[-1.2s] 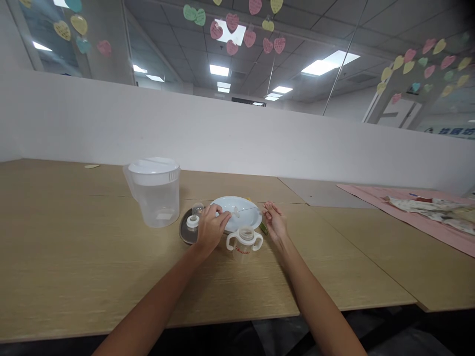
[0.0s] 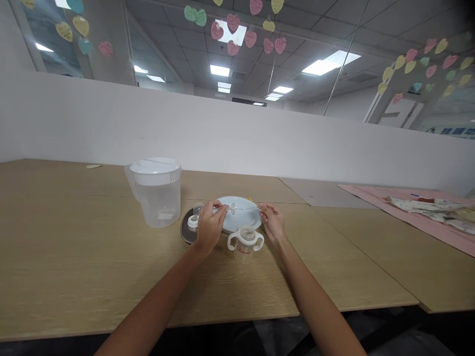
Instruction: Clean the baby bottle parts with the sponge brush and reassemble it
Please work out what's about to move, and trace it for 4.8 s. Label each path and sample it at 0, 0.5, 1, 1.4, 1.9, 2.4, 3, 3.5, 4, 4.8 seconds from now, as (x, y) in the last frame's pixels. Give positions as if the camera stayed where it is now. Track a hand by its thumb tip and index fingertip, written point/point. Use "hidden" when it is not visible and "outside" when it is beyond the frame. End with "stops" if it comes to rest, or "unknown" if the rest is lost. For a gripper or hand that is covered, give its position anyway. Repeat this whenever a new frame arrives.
clear weighted bottle straw: (226, 208) (228, 211) (230, 209) (231, 210) (235, 213) (226, 203) (218, 199) (221, 201) (223, 205) (224, 205)
left hand: (225, 210)/(228, 209) (226, 213)/(230, 211) (229, 213)/(233, 210) (227, 213)/(233, 209) (233, 217)/(239, 213) (220, 208)/(226, 204) (217, 203)/(218, 203) (223, 206)/(224, 205) (224, 210)/(226, 209) (224, 207)/(226, 208)
right hand: (261, 206)/(264, 206) (255, 208)/(258, 208) (247, 214)/(249, 213) (245, 218)/(248, 215) (245, 218)/(247, 216) (261, 205)/(264, 205) (257, 209)/(260, 208) stops

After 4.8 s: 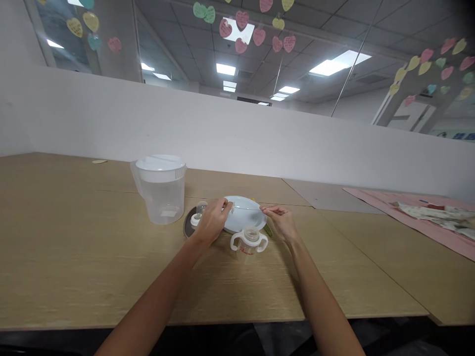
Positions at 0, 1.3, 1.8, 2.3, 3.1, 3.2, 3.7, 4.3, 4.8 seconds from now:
clear weighted bottle straw: (229, 205) (230, 205) (231, 205) (230, 207) (229, 208) (230, 208) (233, 209) (235, 208) (238, 207)

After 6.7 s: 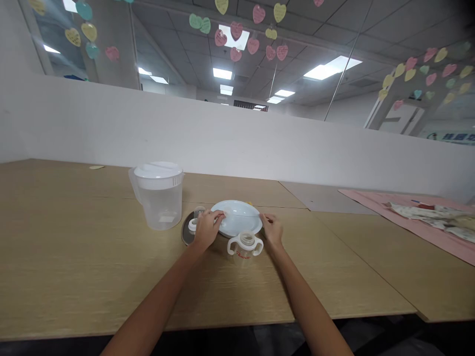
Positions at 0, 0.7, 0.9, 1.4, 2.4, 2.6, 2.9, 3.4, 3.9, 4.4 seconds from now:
clear weighted bottle straw: (222, 215) (226, 208) (235, 215) (244, 230) (244, 246) stops
white bottle collar with nipple: (193, 225) (193, 225) (193, 225) (193, 225) (202, 215) (203, 213) (225, 210) (240, 222) (247, 220) (251, 218)
left hand: (223, 215)/(225, 217) (224, 205)/(228, 204) (233, 212)/(236, 211) (244, 231)/(246, 230) (199, 220)/(204, 217) (202, 212)/(205, 207) (222, 211)/(220, 208) (237, 221)/(233, 220) (239, 224)/(234, 226) (236, 222)/(239, 223)
right hand: (262, 214)/(260, 216) (268, 213)/(261, 217) (267, 213)/(260, 218) (267, 213)/(260, 218) (267, 212)/(261, 217) (268, 213)/(261, 218) (259, 215)/(255, 215) (243, 228)/(244, 211) (247, 225)/(248, 215) (255, 223)/(258, 213)

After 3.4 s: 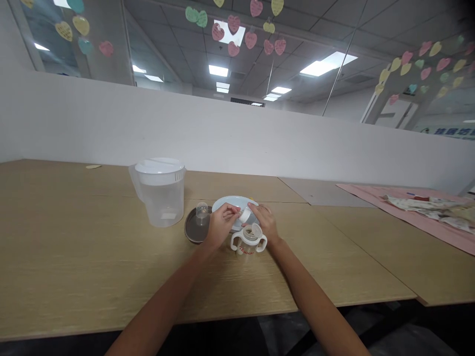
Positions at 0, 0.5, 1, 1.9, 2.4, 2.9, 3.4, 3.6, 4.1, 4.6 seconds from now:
white bottle collar with nipple: (244, 215) (252, 213) (255, 211) (286, 209) (262, 225) (252, 225) stops
left hand: (241, 215)/(236, 214) (243, 217)/(237, 220) (240, 216)/(242, 216) (248, 233)/(255, 229) (251, 233)/(254, 229) (249, 234)/(244, 217) (249, 243)/(250, 219) (248, 241)/(248, 222) (248, 235)/(245, 222) (239, 227)/(241, 230)
right hand: (246, 222)/(247, 205) (250, 219)/(251, 208) (258, 216)/(261, 207) (281, 207)/(285, 204) (257, 231)/(259, 219) (249, 232)/(246, 220) (247, 230)/(250, 226) (247, 231)/(249, 229) (254, 224)/(253, 228) (258, 221)/(252, 221)

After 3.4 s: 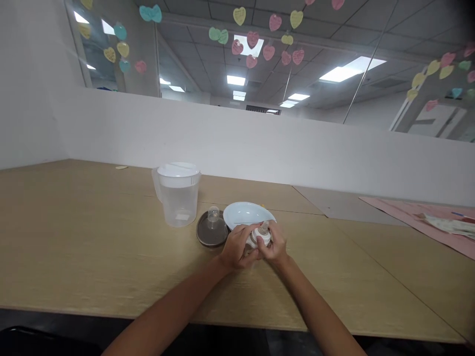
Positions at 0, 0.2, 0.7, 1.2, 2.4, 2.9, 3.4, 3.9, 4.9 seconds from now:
left hand: (259, 249)/(261, 226) (259, 248)/(259, 228) (258, 241)/(256, 228) (250, 233)/(252, 236) (251, 233)/(256, 230) (257, 240)/(253, 234) (258, 239)/(257, 225) (251, 233)/(255, 229) (253, 234)/(254, 230)
right hand: (258, 236)/(260, 233) (258, 237)/(260, 235) (265, 231)/(264, 235) (270, 228)/(263, 228) (269, 227)/(265, 234) (270, 227)/(266, 234) (272, 227)/(270, 238) (272, 226)/(264, 232) (271, 226)/(264, 232)

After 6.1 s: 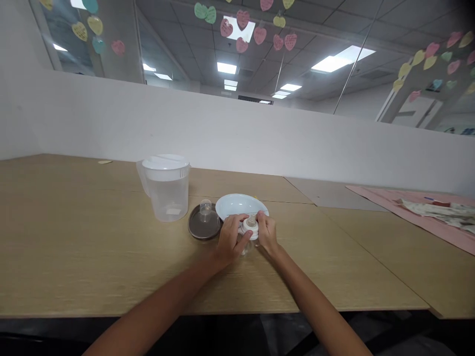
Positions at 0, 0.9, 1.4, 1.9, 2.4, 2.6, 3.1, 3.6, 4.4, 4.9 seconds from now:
clear dome bottle cap: (206, 210) (206, 210) (206, 210) (206, 207) (206, 208) (201, 201) (255, 216) stops
left hand: (251, 232)/(250, 220) (253, 232)/(251, 219) (229, 211)/(231, 205) (210, 210)/(210, 208) (209, 213)/(205, 203) (207, 203)/(199, 193) (252, 227)/(249, 213) (250, 226)/(250, 207) stops
right hand: (259, 213)/(257, 228) (258, 213)/(257, 227) (260, 214)/(257, 227) (257, 215)/(259, 229) (259, 215)/(257, 227) (259, 214)/(257, 227) (262, 211)/(257, 225) (267, 215)/(257, 209) stops

